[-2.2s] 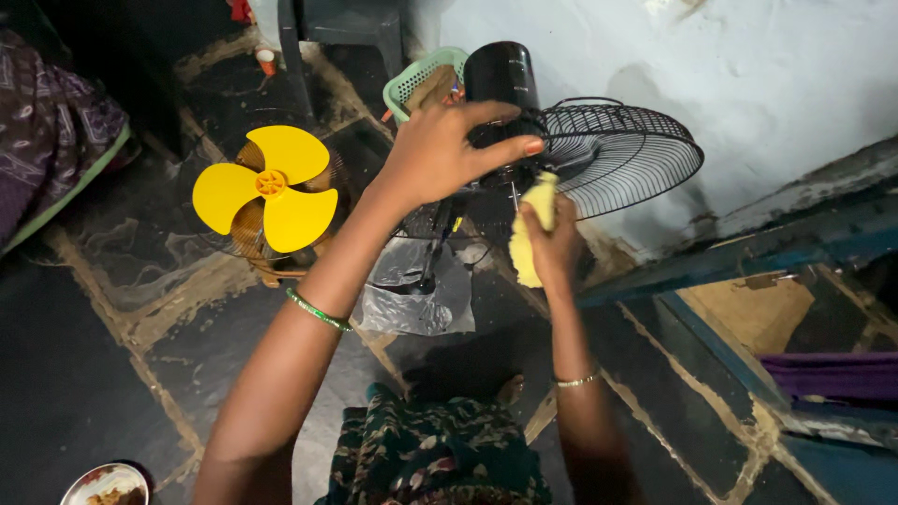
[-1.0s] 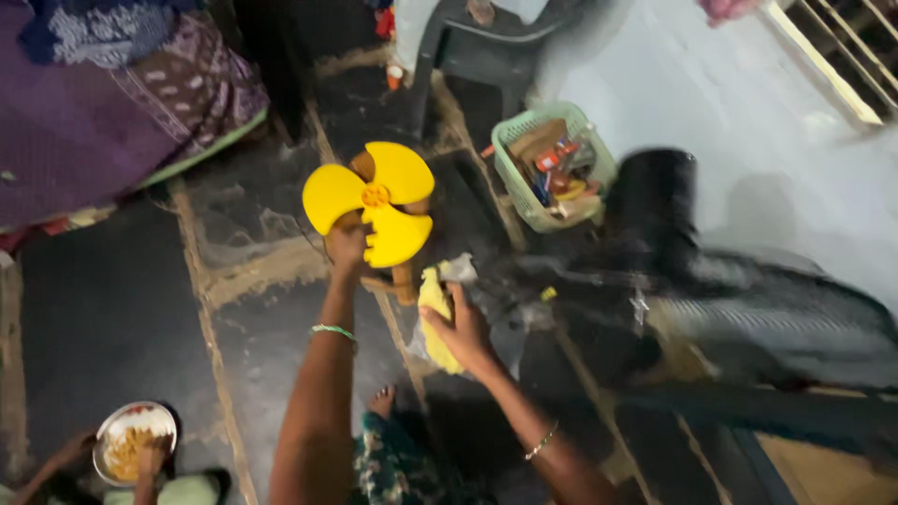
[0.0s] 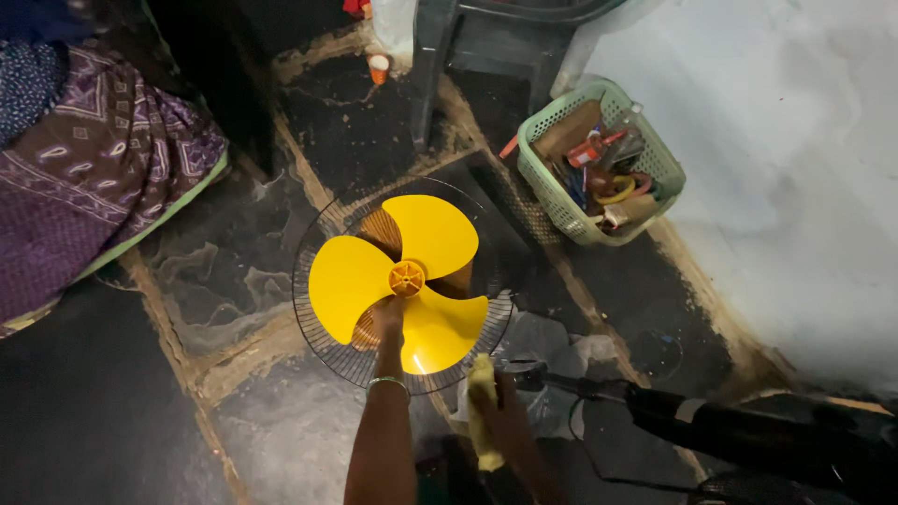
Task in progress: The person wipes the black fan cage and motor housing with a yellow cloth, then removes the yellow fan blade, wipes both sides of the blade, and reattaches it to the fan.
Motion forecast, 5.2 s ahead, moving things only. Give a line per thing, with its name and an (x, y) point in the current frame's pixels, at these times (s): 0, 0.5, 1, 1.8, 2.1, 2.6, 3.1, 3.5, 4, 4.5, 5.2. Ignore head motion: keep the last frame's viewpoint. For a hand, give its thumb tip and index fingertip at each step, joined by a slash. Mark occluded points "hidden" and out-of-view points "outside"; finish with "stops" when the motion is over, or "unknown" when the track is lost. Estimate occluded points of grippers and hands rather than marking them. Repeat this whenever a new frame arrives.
yellow three-wing fan blade: (406, 279) (408, 265) (471, 322) outside outside outside outside outside outside outside outside
pale yellow cloth: (484, 410) (485, 396) (621, 491) hidden hidden hidden hidden hidden hidden hidden hidden
left hand: (403, 292)/(404, 289) (398, 281)/(394, 276) (462, 384)/(452, 343) outside outside outside outside outside outside outside unknown
right hand: (477, 390)/(485, 378) (480, 382)/(482, 357) (618, 501)/(623, 430) unknown

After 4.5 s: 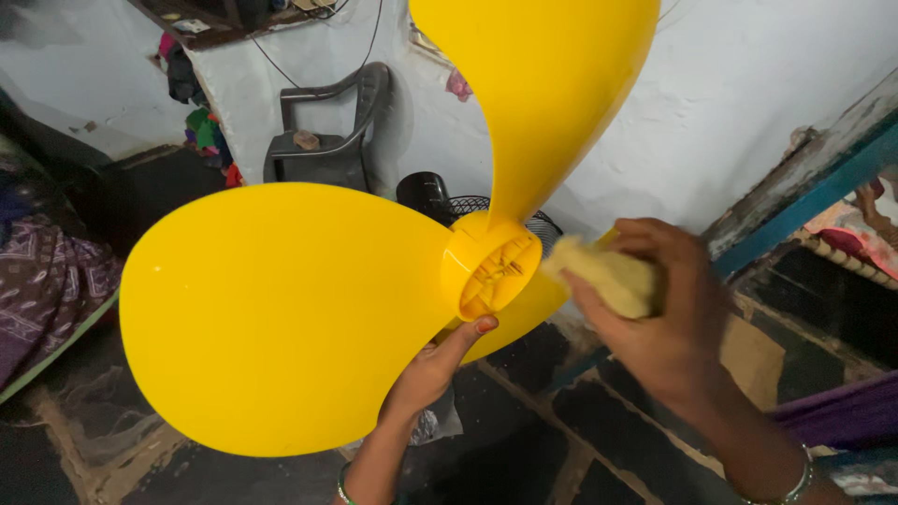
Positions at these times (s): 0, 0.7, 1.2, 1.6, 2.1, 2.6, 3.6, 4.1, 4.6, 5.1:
yellow three-wing fan blade: (491, 268) (507, 275) (496, 273) (518, 278) (514, 284) (517, 285) (494, 282) (494, 297) (498, 300) (470, 273)
pale yellow cloth: (608, 276) (594, 305) (543, 300) (567, 308) (560, 305) (568, 316) (567, 329) (543, 326) (531, 328) (575, 324)
left hand: (490, 324)/(482, 302) (507, 336)/(493, 305) (508, 332)/(503, 303) (526, 340)/(510, 307) (519, 348)/(494, 304) (523, 344)/(500, 303) (503, 338)/(467, 290) (503, 352)/(474, 306) (497, 358)/(470, 310) (479, 330)/(461, 301)
right hand: (565, 285)/(609, 240) (565, 310)/(597, 263) (535, 319)/(547, 270) (560, 305)/(573, 267) (548, 317)/(547, 269) (556, 306)/(566, 271) (555, 303)/(583, 277) (521, 321)/(534, 279) (549, 339)/(524, 295) (558, 297)/(561, 280)

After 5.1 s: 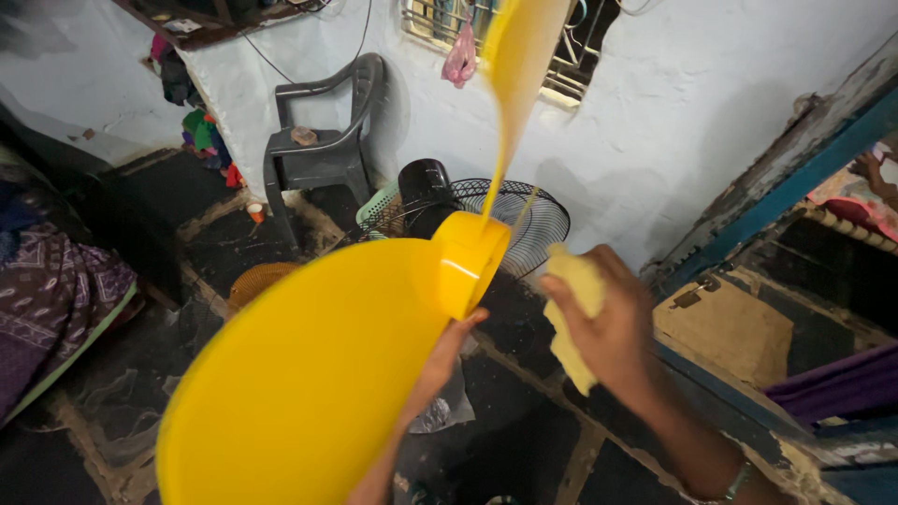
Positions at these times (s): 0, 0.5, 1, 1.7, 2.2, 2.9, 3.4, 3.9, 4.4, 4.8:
yellow three-wing fan blade: (467, 264) (467, 286) (463, 250) (457, 245) (472, 251) (470, 227) (476, 264) (458, 255) (449, 249) (458, 251)
pale yellow cloth: (574, 309) (596, 323) (502, 347) (534, 304) (516, 215) (492, 256) (487, 146) (489, 154) (552, 84) (496, 18)
left hand: (478, 320)/(459, 292) (462, 337)/(456, 301) (467, 317)/(470, 296) (440, 294)/(446, 276) (431, 286)/(458, 285) (420, 272)/(455, 282) (454, 290)/(452, 286) (436, 286)/(434, 280) (436, 285)/(435, 278) (439, 286)/(440, 277)
right hand: (556, 282)/(558, 265) (588, 285)/(600, 259) (519, 354)/(503, 297) (536, 332)/(531, 279) (510, 271)/(492, 206) (507, 289)/(489, 241) (510, 180)/(479, 130) (485, 189)/(484, 126) (544, 74)/(570, 22) (504, 44)/outside

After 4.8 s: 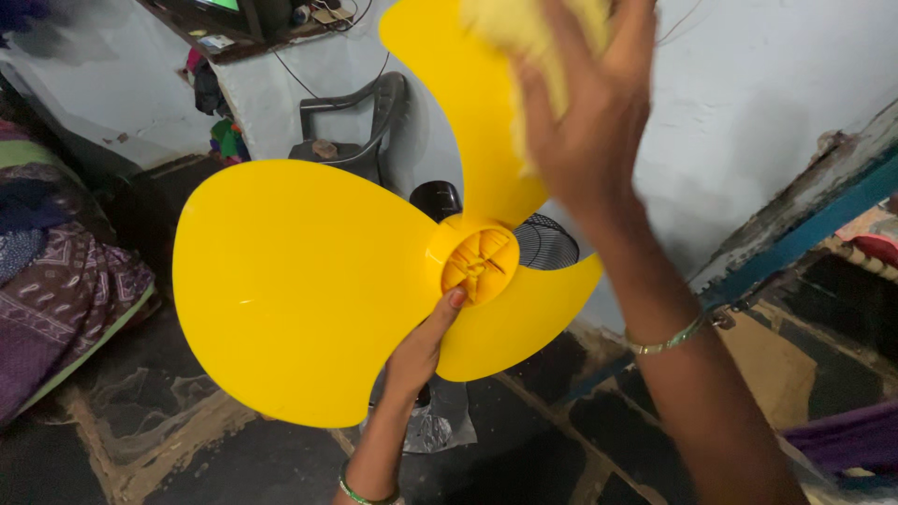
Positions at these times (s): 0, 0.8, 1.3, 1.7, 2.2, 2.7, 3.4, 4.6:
yellow three-wing fan blade: (476, 264) (447, 221) (460, 231) (470, 240) (474, 229) (424, 209) (411, 211) (432, 195)
pale yellow cloth: (526, 42) (532, 238) (507, 200) (508, 205) (524, 207) (517, 249) (461, 275) (583, 167)
left hand: (455, 297)/(456, 288) (403, 250)/(431, 238) (443, 252)/(447, 255) (447, 256)/(450, 255) (480, 268)/(462, 258) (378, 234)/(403, 226) (363, 241)/(402, 215) (384, 225)/(412, 193)
right hand: (532, 67)/(544, 4) (528, 278)/(506, 229) (519, 240)/(486, 215) (522, 238)/(500, 220) (522, 240)/(520, 222) (515, 272)/(528, 210) (455, 314)/(449, 270) (576, 209)/(577, 157)

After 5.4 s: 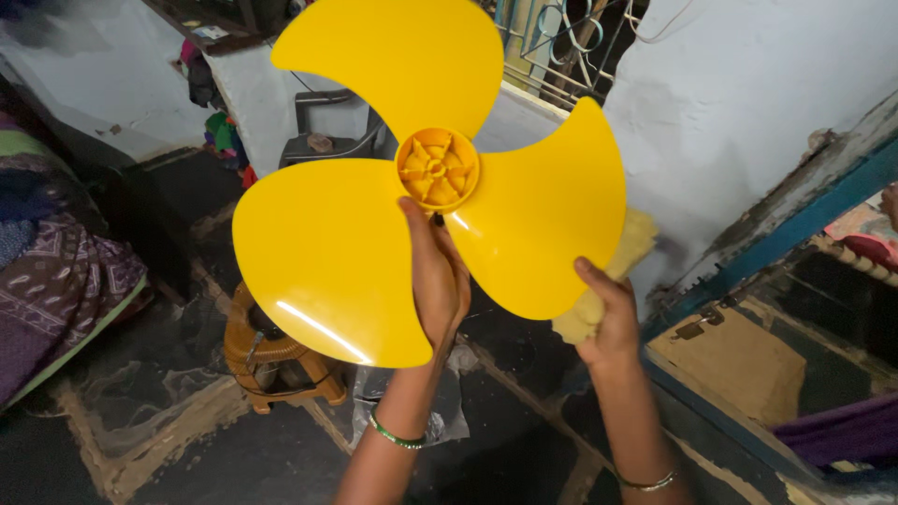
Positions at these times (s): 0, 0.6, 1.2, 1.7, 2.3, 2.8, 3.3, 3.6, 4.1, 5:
yellow three-wing fan blade: (436, 168) (503, 125) (513, 134) (536, 150) (482, 130) (479, 123) (501, 49) (483, 155) (472, 187) (470, 224)
pale yellow cloth: (613, 274) (686, 197) (441, 188) (406, 155) (507, 213) (680, 207) (766, 135) (548, 349) (560, 201) (476, 184)
left hand: (405, 223)/(453, 193) (323, 219)/(372, 195) (329, 243)/(386, 204) (340, 242)/(396, 206) (300, 248)/(354, 208) (323, 241)/(362, 209) (395, 153)/(421, 146) (421, 150)/(477, 147) (427, 202)/(463, 198) (439, 238)/(457, 238)
right hand: (583, 266)/(584, 243) (650, 194)/(668, 162) (449, 236)/(449, 179) (424, 198)/(413, 148) (508, 231)/(517, 190) (695, 178)/(675, 160) (639, 203)/(650, 166) (554, 334)/(533, 328) (560, 228)/(584, 180) (482, 208)/(481, 167)

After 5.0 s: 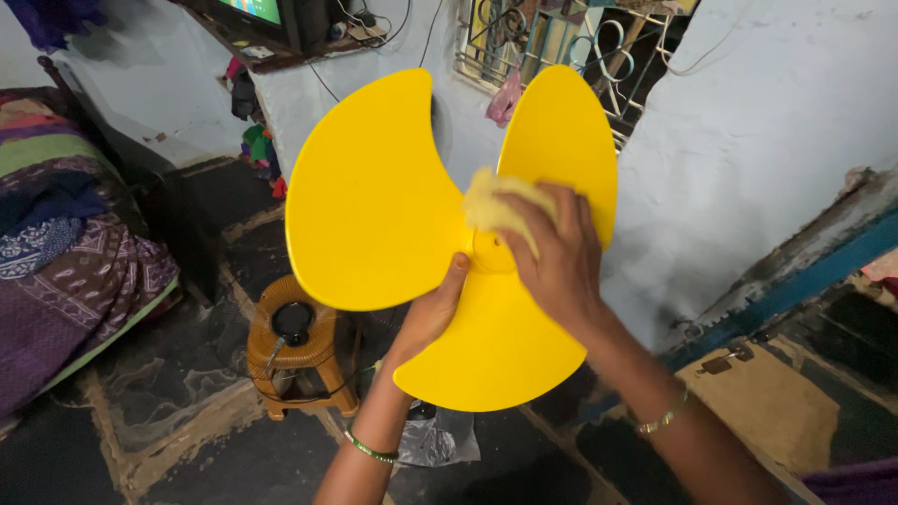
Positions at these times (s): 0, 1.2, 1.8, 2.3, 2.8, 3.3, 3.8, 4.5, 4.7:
yellow three-wing fan blade: (491, 244) (479, 249) (445, 235) (431, 221) (416, 186) (414, 171) (463, 205) (471, 263) (474, 266)
pale yellow cloth: (501, 206) (559, 98) (520, 268) (576, 298) (576, 304) (554, 325) (634, 204) (658, 162) (692, 156)
left hand: (461, 257)/(477, 258) (448, 263)/(468, 253) (415, 253)/(437, 240) (397, 238)/(421, 218) (389, 208)/(416, 188) (412, 220)/(420, 194) (412, 261)/(437, 227) (441, 272)/(450, 257) (440, 275)/(453, 259)
right hand: (506, 230)/(506, 191) (559, 86)/(578, 59) (498, 232)/(501, 207) (545, 264)/(533, 262) (595, 271)/(583, 249) (573, 284)/(557, 271) (627, 168)/(613, 169) (667, 139)/(657, 121) (697, 142)/(697, 125)

